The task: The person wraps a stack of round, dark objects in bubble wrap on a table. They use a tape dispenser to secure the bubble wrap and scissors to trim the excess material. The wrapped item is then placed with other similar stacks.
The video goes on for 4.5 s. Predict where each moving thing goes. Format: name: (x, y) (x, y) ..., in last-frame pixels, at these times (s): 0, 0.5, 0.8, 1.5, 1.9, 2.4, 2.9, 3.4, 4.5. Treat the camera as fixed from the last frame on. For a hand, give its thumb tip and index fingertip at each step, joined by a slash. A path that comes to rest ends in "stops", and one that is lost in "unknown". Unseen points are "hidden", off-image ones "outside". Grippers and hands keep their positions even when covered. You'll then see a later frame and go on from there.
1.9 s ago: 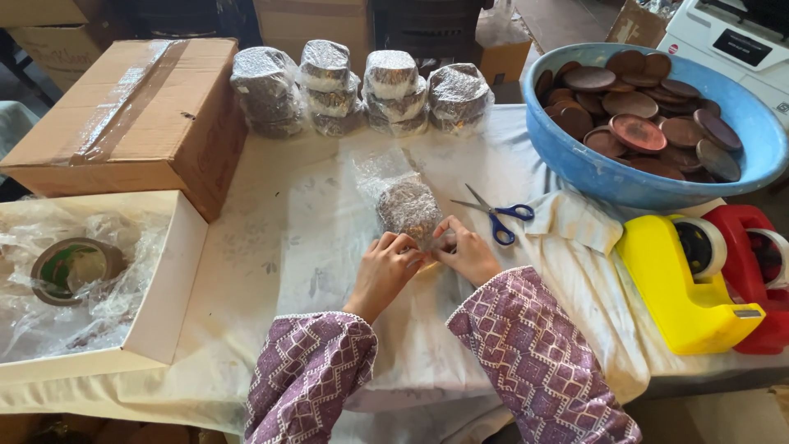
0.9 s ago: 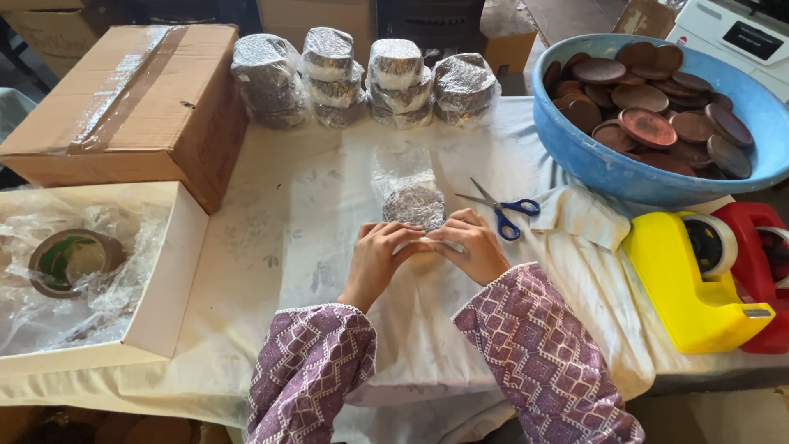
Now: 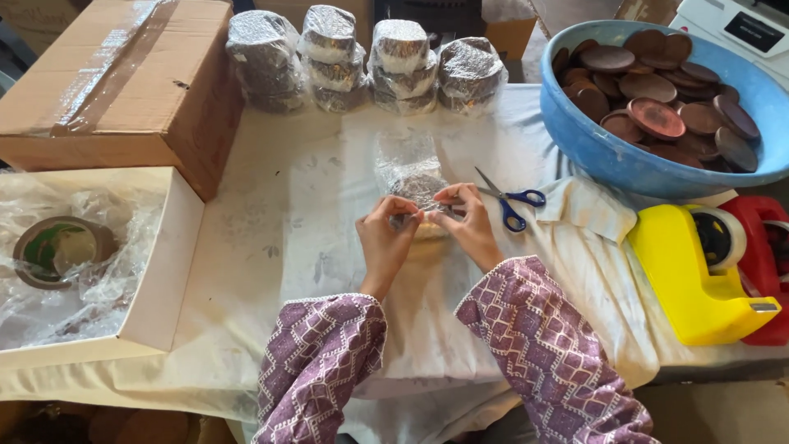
piece of clear tape: hidden hidden hidden hidden hidden (745, 272) (775, 336) (749, 332) (754, 344)
left hand: (421, 212)/(413, 207) (415, 213)/(367, 189) (425, 216)/(367, 191) (421, 214)/(366, 196) (422, 212)/(365, 193) (423, 214)/(368, 194) (425, 214)/(373, 195) stops
right hand: (429, 214)/(437, 198) (427, 217)/(438, 194) (432, 217)/(442, 192) outside (755, 290)/(763, 294) (765, 289)/(757, 283) outside (760, 343)/(756, 331) (767, 355)/(770, 349)

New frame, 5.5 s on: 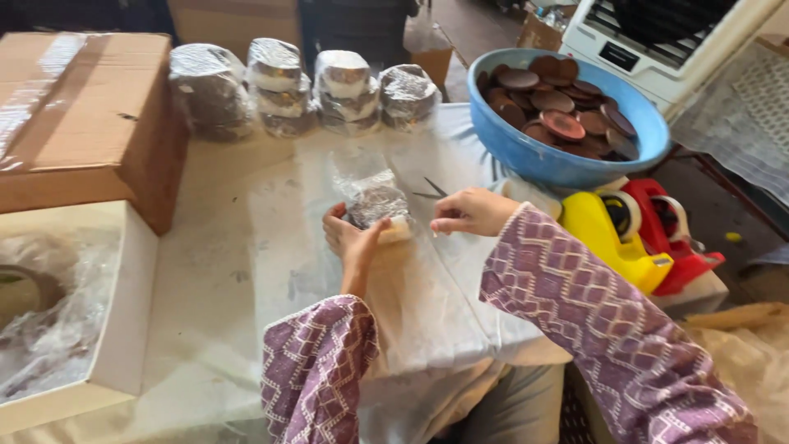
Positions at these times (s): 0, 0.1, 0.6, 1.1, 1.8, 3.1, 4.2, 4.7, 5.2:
piece of clear tape: (435, 233) (417, 222) (395, 216) (392, 217) (390, 218) (389, 218) hidden hidden hidden
right hand: (434, 230)/(439, 228) (417, 217)/(422, 217) (397, 214)/(399, 213) (397, 215)/(404, 211) (399, 218)/(404, 210) (397, 215)/(401, 210) (407, 202)/(411, 192) (395, 247)/(386, 221) (392, 233)/(381, 212)

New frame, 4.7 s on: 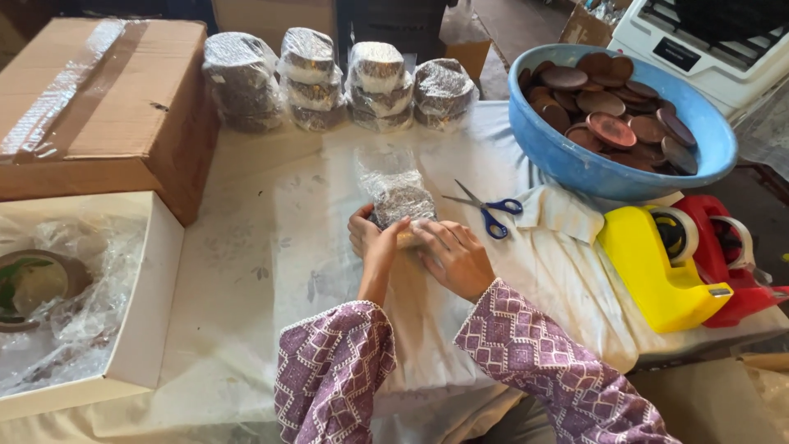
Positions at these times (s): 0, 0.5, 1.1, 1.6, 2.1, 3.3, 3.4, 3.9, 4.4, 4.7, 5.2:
bubble-wrapped stack of dark discs: (403, 207) (401, 208) (399, 208) (396, 209) (405, 208) (414, 220) (415, 221) (411, 220) (425, 187) (417, 184) (356, 186)
left hand: (408, 218)/(366, 208) (403, 218)/(365, 208) (402, 220)/(363, 209) (402, 220)/(365, 209) (380, 203)/(360, 204) (392, 204)/(360, 177) (398, 204)/(367, 176) (383, 196)/(369, 176) (410, 208)/(394, 196) (411, 210)/(387, 196) (341, 204)/(322, 205)
right hand: (423, 253)/(416, 225) (421, 237)/(411, 215) (416, 219)/(418, 191) (402, 203)/(423, 208) (445, 184)/(448, 177) (439, 184)/(433, 174) (432, 187)/(423, 181) (412, 226)/(417, 189) (461, 181)/(439, 175) (458, 176)/(433, 172) (512, 167)/(488, 165)

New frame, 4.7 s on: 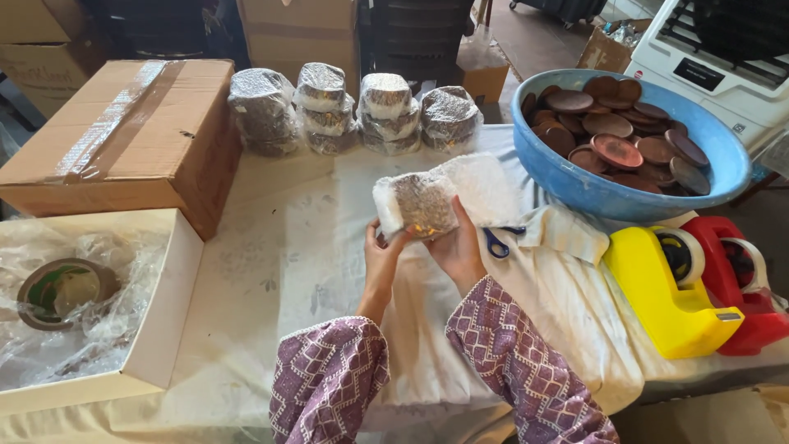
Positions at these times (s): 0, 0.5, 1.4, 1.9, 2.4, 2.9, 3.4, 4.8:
bubble-wrapped stack of dark discs: (418, 205) (362, 207) (408, 223) (409, 217) (410, 217) (407, 210) stops
left hand: (411, 230)/(390, 216) (347, 224)/(330, 225) (400, 228)/(376, 220) (398, 242)/(363, 210) (391, 224)/(375, 209) (413, 250)/(384, 211) (411, 319)/(402, 278) (457, 283)/(437, 270)
right hand: (456, 197)/(434, 193) (511, 189)/(490, 187) (424, 218)/(416, 219) (430, 215)/(424, 209) (430, 210)/(439, 190) (410, 241)/(415, 199) (444, 323)/(438, 282) (455, 253)/(447, 248)

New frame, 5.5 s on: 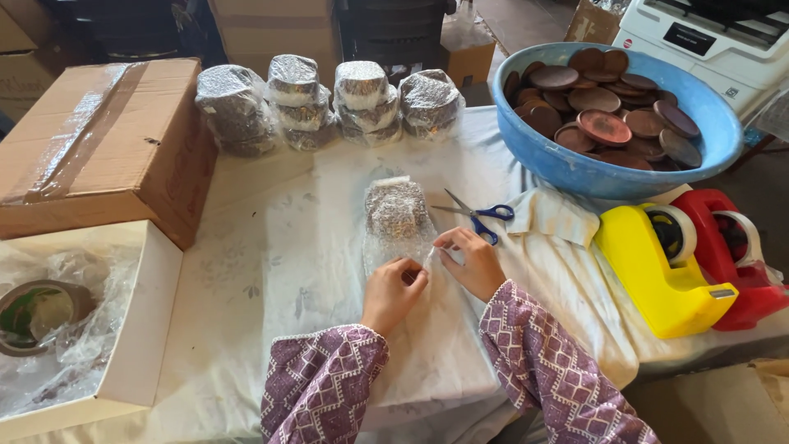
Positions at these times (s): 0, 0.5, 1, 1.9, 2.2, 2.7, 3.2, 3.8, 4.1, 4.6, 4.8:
left hand: (424, 273)/(419, 272) (421, 273)/(418, 271) (426, 255)/(421, 255) (415, 249)/(416, 242) (414, 248)/(412, 241) (410, 251)/(408, 242) (415, 257)/(398, 236) (409, 265)/(395, 244) (408, 267)/(395, 245) (376, 244)/(350, 233) (377, 246)/(355, 231)
right hand: (442, 251)/(441, 243) (451, 250)/(429, 235) (442, 242)/(429, 235) (428, 243)/(437, 222) (421, 246)/(431, 228) (435, 245)/(426, 231) (421, 250)/(414, 228) (421, 250)/(418, 242) (419, 257)/(412, 246) stops

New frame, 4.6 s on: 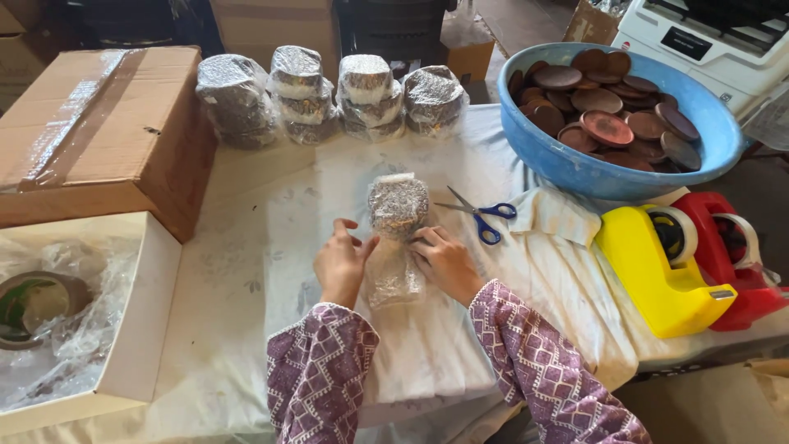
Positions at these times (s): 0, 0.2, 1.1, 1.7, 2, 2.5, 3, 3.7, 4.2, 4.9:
left hand: (377, 240)/(351, 229) (378, 243)/(356, 228) (390, 238)/(388, 230) (399, 258)/(386, 240) (400, 261)/(384, 242) (388, 254)/(372, 241) (390, 254)/(376, 249) (405, 259)/(393, 251) (408, 259)/(405, 253) (421, 267)/(404, 264)
right hand: (415, 256)/(414, 248) (416, 255)/(414, 247) (420, 261)/(398, 242) (417, 253)/(413, 241) (421, 260)/(417, 254) (423, 264)/(413, 252) (412, 266)/(397, 245) (417, 271)/(409, 255) (417, 266)/(412, 236) (426, 268)/(413, 251)

